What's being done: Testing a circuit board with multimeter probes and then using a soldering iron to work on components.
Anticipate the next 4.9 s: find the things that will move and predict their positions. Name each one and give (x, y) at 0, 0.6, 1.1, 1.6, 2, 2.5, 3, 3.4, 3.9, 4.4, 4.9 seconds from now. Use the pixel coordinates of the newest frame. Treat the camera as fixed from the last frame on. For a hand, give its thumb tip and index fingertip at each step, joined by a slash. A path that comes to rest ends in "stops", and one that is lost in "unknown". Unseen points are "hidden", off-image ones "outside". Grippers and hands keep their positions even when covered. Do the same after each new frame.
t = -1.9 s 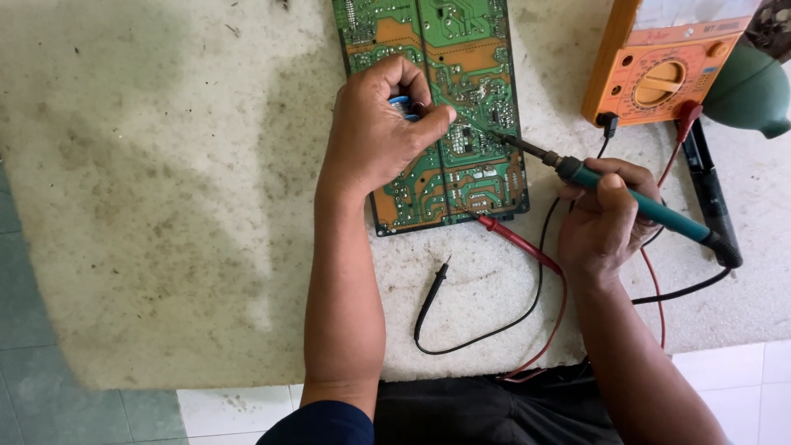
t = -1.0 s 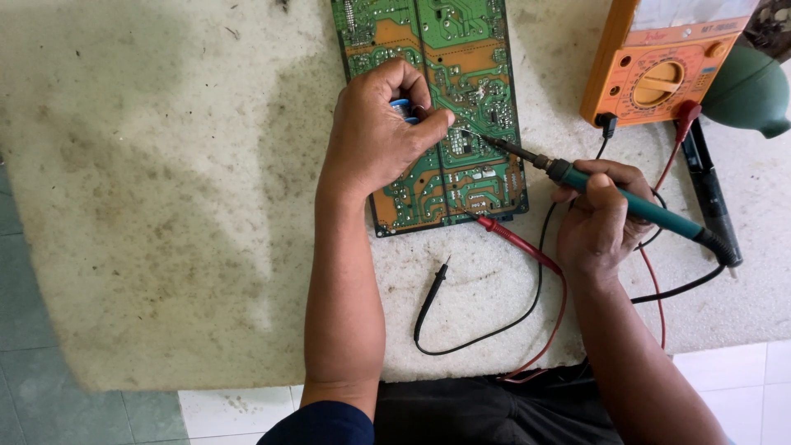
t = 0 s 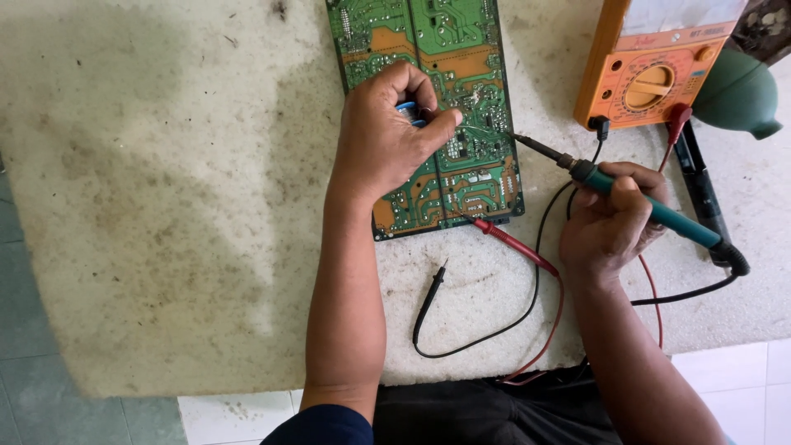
teal-handled soldering iron: (601, 180) (601, 178) (598, 178) (596, 177) (596, 176) (599, 181) (584, 183) stops
blue spool of solder wire: (410, 114) (429, 113) (432, 113) (434, 111) (433, 111) (415, 114) (409, 113) stops
left hand: (453, 114)/(427, 115) (471, 113)/(447, 116) (474, 111)/(452, 113) (474, 109)/(452, 113) (473, 108)/(451, 113) (457, 115)/(433, 115) (450, 117)/(427, 117) stops
right hand: (620, 189)/(607, 180) (624, 186)/(610, 177) (620, 182)/(608, 175) (619, 181)/(604, 174) (618, 182)/(603, 175) (619, 188)/(606, 179) (603, 187)/(589, 178) stops

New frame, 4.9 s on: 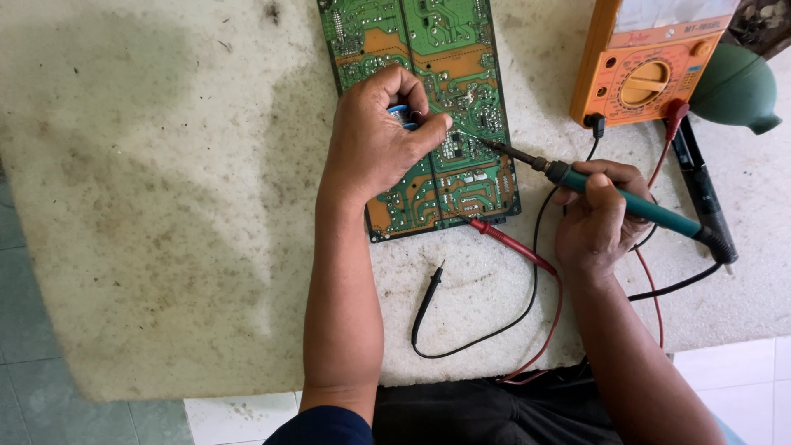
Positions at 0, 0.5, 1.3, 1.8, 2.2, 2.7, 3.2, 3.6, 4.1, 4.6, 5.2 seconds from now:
teal-handled soldering iron: (576, 180) (582, 183) (581, 195) (580, 195) (577, 196) (573, 194) (574, 197) (567, 195) (570, 193) (563, 195) (564, 195)
blue spool of solder wire: (400, 116) (396, 117) (406, 132) (405, 130) (398, 131) (402, 131) (397, 131) (397, 131) (394, 131) (392, 132) (385, 133)
left hand: (442, 118)/(419, 118) (443, 120)/(416, 119) (449, 142)/(424, 137) (448, 141)/(425, 136) (440, 144)/(418, 136) (440, 143)/(421, 137) (437, 143)/(417, 136) (435, 145)/(416, 139) (434, 144)/(414, 137) (429, 146)/(410, 138) (424, 144)/(405, 138)
right hand: (596, 184)/(580, 174) (602, 188)/(584, 178) (604, 199)/(585, 194) (606, 194)/(584, 194) (601, 198)/(581, 194) (596, 197)/(576, 191) (596, 201)/(573, 192) (587, 199)/(568, 193) (592, 200)/(572, 190) (582, 198)/(562, 190) (582, 199)/(562, 190)

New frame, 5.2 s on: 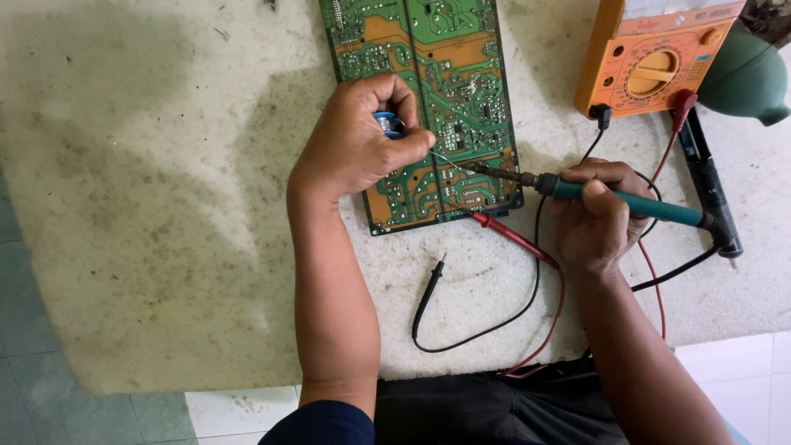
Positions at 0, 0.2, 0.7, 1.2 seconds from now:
teal-handled soldering iron: (569, 189) (561, 190) (553, 191) (553, 192)
blue spool of solder wire: (387, 125) (382, 125) (383, 125) (326, 78)
left hand: (426, 137)/(407, 130) (420, 138)/(402, 131) (420, 138)/(403, 131) (376, 55)/(351, 69)
right hand: (587, 194)/(567, 184) (580, 194)/(562, 182) (573, 191)/(554, 184) (571, 194)/(552, 185)

